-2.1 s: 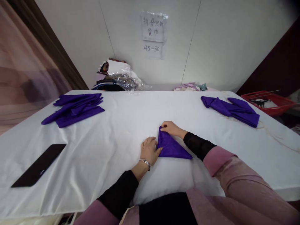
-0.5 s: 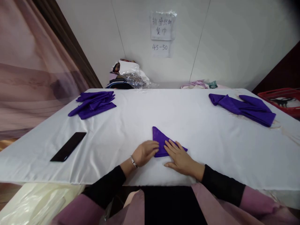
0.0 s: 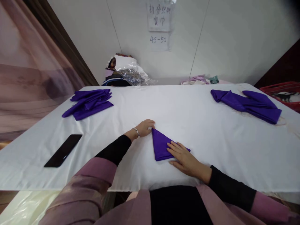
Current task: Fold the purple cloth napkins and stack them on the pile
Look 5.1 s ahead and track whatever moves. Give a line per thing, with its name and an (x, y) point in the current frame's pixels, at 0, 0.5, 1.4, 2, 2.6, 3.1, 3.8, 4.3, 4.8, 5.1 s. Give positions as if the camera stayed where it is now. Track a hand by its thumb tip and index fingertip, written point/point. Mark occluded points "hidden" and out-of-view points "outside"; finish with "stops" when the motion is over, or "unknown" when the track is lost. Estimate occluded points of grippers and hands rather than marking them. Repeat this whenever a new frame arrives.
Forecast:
purple cloth napkin: (164, 146) (164, 148) (166, 148) (164, 148) (169, 146) (171, 146) (171, 144) (171, 145) (168, 145) (170, 143)
left hand: (150, 130)/(155, 130) (151, 132)/(151, 131) (164, 157)/(166, 140) (155, 129)/(155, 125) (168, 160)/(171, 144) (168, 158)/(173, 148) (172, 157)/(175, 144) unknown
right hand: (170, 163)/(165, 150) (178, 161)/(170, 151) (179, 161)/(171, 151) (180, 161)/(171, 151) (188, 166)/(180, 151) (191, 155)/(186, 139) (192, 145)/(186, 143) (193, 150)/(186, 150) (175, 164)/(173, 146) (170, 168)/(169, 146)

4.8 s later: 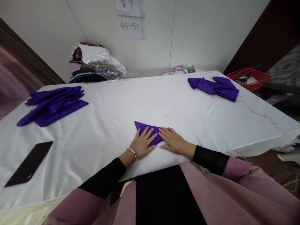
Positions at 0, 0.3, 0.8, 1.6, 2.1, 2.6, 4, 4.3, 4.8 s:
right hand: (160, 148)/(157, 134) (156, 153)/(153, 134) (168, 144)/(163, 132) (173, 127)/(172, 128) (176, 128)/(173, 129) (167, 129)/(167, 130) (170, 139)/(167, 141) (174, 128)/(174, 131) (172, 130)/(173, 131)

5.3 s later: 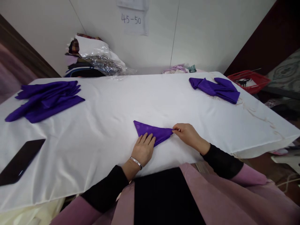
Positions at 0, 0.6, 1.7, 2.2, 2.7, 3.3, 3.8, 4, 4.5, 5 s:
purple cloth napkin: (153, 133) (152, 133) (147, 132) (148, 131) (149, 135) (148, 137) (151, 140) (153, 141) (157, 140) (163, 142)
left hand: (151, 145)/(155, 138) (158, 148)/(158, 138) (135, 125)/(139, 121) (143, 123)/(138, 127) unknown
right hand: (173, 131)/(173, 131) (174, 131)/(170, 130) (155, 151)/(152, 133) (159, 147)/(152, 135) (159, 151)/(154, 139) (160, 154)/(155, 142) (161, 155)/(154, 144) (161, 157)/(154, 146) (177, 135)/(176, 121) (178, 133)/(169, 130)

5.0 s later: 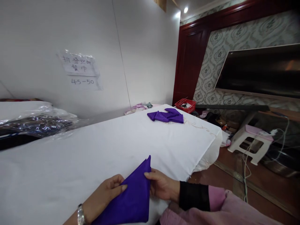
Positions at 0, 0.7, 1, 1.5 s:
purple cloth napkin: (131, 198) (141, 188) (149, 170) (166, 136)
left hand: (130, 185)/(124, 189) (138, 178)/(133, 181) (134, 169)/(133, 169) (129, 168)/(129, 171)
right hand: (145, 176)/(138, 176) (149, 175)/(146, 174) (156, 161)/(154, 159) (171, 134)/(172, 132)

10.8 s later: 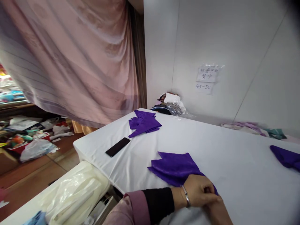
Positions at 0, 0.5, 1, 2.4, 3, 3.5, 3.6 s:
purple cloth napkin: (177, 167) (201, 168) (202, 169) (197, 164) (220, 179) (209, 144) (212, 159)
left hand: (225, 200)/(212, 196) (207, 181)/(208, 175) (212, 186)/(209, 189) (173, 140)/(171, 147) (187, 151)/(186, 152) (181, 134)/(182, 132) (175, 151)/(179, 152)

